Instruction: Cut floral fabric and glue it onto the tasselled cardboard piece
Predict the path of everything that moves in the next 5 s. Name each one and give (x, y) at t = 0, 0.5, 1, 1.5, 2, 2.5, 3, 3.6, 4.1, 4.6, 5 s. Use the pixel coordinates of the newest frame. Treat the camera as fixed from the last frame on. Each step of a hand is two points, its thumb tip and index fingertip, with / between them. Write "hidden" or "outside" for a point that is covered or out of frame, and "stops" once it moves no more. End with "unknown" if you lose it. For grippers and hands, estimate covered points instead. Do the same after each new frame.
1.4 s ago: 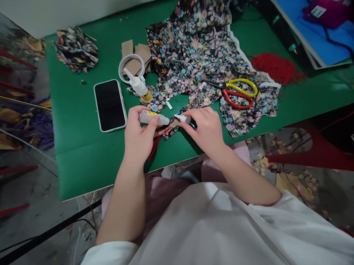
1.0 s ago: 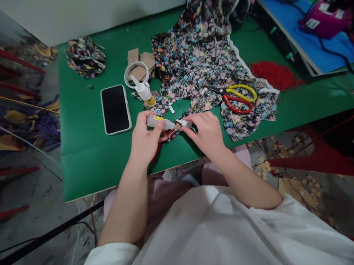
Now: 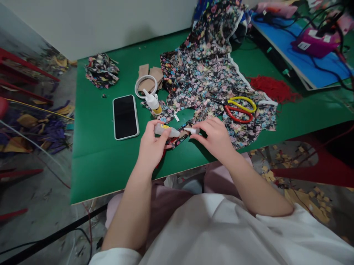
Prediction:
clear glue bottle with yellow label: (166, 130) (166, 131) (167, 131) (167, 131) (167, 131) (167, 131) (167, 132) (161, 130) (162, 128) (160, 127) (157, 130)
white glue nozzle cap: (191, 130) (188, 131) (194, 125) (193, 125) (189, 130) (193, 129) (198, 128) (197, 133) (191, 135) (186, 134) (184, 135)
left hand: (170, 129)/(164, 124) (170, 130)/(164, 124) (170, 130)/(165, 124) (170, 130)/(165, 124) (170, 130)/(165, 124) (170, 130)/(165, 124) (170, 130)/(165, 124) (165, 131)/(160, 121) (169, 134)/(157, 113) (166, 132)/(157, 114) (164, 134)/(153, 117)
right hand: (191, 136)/(194, 129) (188, 135)/(192, 129) (190, 132)/(195, 127) (190, 132)/(194, 127) (189, 134)/(193, 128) (191, 136)/(194, 130) (197, 131)/(199, 125) (198, 137)/(198, 130) (192, 140)/(191, 132) (186, 139)/(186, 131) (185, 139)/(184, 132)

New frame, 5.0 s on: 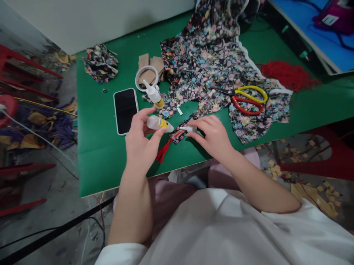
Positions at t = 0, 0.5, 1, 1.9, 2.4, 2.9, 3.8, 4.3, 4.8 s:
clear glue bottle with yellow label: (160, 124) (160, 124) (161, 126) (171, 117) (172, 116) (172, 118) (170, 116) (160, 113) (158, 114)
white glue nozzle cap: (188, 129) (185, 130) (185, 130) (192, 127) (193, 127) (192, 127) (191, 127) (194, 125) (190, 124)
left hand: (167, 128)/(154, 110) (169, 129)/(155, 109) (168, 130)/(157, 112) (181, 124)/(169, 102) (184, 123)/(168, 97) (184, 123)/(170, 104) (181, 122)/(162, 96) (159, 109)/(150, 101) (155, 107)/(148, 104)
right hand: (188, 133)/(188, 126) (185, 136)/(184, 128) (185, 136)/(185, 128) (193, 132)/(192, 124) (194, 131)/(193, 124) (192, 132)/(193, 125) (192, 133)/(193, 125) (195, 131)/(195, 123) (191, 134)/(190, 122)

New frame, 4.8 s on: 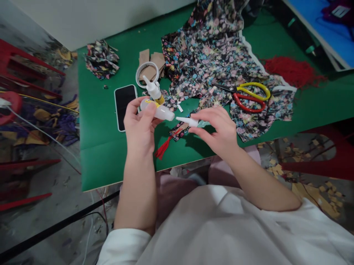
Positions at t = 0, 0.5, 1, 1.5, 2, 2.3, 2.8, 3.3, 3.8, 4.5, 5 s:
clear glue bottle with yellow label: (158, 110) (160, 112) (159, 112) (158, 112) (160, 113) (161, 114) (161, 116) (161, 121) (159, 119) (165, 122) (165, 121)
white glue nozzle cap: (189, 121) (184, 120) (187, 121) (185, 120) (184, 121) (184, 123) (184, 126) (184, 128) (185, 127) (188, 124) (186, 127)
left hand: (154, 103)/(147, 100) (163, 107)/(149, 101) (164, 108)/(150, 100) (160, 107)/(149, 101) (164, 110)/(151, 100) (167, 114)/(155, 102) (168, 116)/(157, 106) (170, 123)/(160, 112) (168, 121)/(156, 110) (173, 124)/(164, 112) (173, 124)/(164, 113)
right hand: (190, 131)/(190, 119) (183, 127)/(183, 119) (187, 129)/(189, 121) (184, 126)/(187, 119) (181, 126)/(186, 120) (183, 129)/(187, 124) (185, 131)/(188, 125) (183, 135)/(186, 127) (185, 133)/(189, 126) stops

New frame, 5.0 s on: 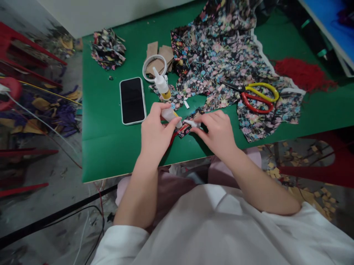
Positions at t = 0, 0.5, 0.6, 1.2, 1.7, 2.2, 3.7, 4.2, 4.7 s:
white glue nozzle cap: (192, 124) (192, 123) (192, 123) (189, 126) (185, 125) (185, 126) (194, 121) (190, 125) (188, 126)
left hand: (180, 120)/(171, 107) (176, 118)/(167, 105) (174, 117)/(164, 104) (175, 118)/(166, 107) (179, 121)/(170, 110) stops
right hand: (192, 129)/(196, 123) (191, 130)/(195, 124) (191, 130)/(195, 124) (190, 132)/(192, 126) (193, 130)/(188, 127) (192, 132)/(185, 127) (196, 129)/(192, 116) (194, 131)/(191, 122) (192, 132)/(189, 123)

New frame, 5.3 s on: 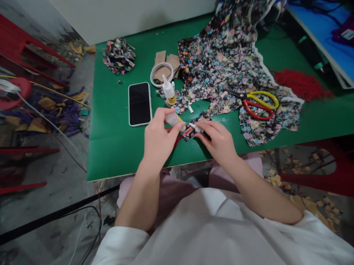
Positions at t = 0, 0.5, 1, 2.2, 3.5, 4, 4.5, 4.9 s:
clear glue bottle with yellow label: (175, 121) (174, 119) (175, 119) (181, 122) (194, 113) (209, 106) (209, 110) (210, 109)
white glue nozzle cap: (195, 127) (195, 128) (194, 127) (195, 127) (219, 115) (223, 121) (220, 123) (219, 124)
fabric-covered cardboard piece with red tassel: (192, 129) (192, 128) (193, 128) (194, 127) (205, 124) stops
left hand: (183, 124)/(176, 112) (181, 122)/(172, 110) (185, 123)/(177, 111) (187, 123)/(178, 111) (202, 118)/(194, 103) (212, 114)/(214, 98) (211, 118)/(213, 102) (212, 115)/(216, 100)
right hand: (197, 134)/(195, 125) (197, 134)/(195, 125) (198, 134)/(194, 125) (197, 134)/(194, 125) (222, 118)/(224, 111) (226, 126)/(227, 118) (223, 129)/(220, 123) (223, 130)/(219, 123)

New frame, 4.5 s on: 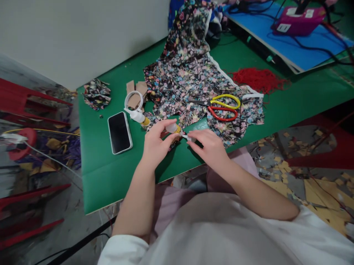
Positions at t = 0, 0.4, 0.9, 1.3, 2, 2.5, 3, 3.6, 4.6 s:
clear glue bottle with yellow label: (174, 128) (174, 127) (174, 127) (174, 128) (166, 132) (169, 134) (166, 134) stops
left hand: (177, 134)/(175, 120) (177, 132)/(176, 118) (175, 133)/(176, 119) (176, 133)/(175, 119) (170, 137)/(165, 123) (172, 139)/(169, 128) (169, 140)/(165, 127) (169, 142)/(171, 129) (166, 143)/(167, 130)
right hand: (190, 142)/(187, 136) (191, 142)/(187, 136) (192, 142)/(187, 137) (192, 140)/(187, 135) (191, 140)/(186, 135) (190, 134)/(185, 129) stops

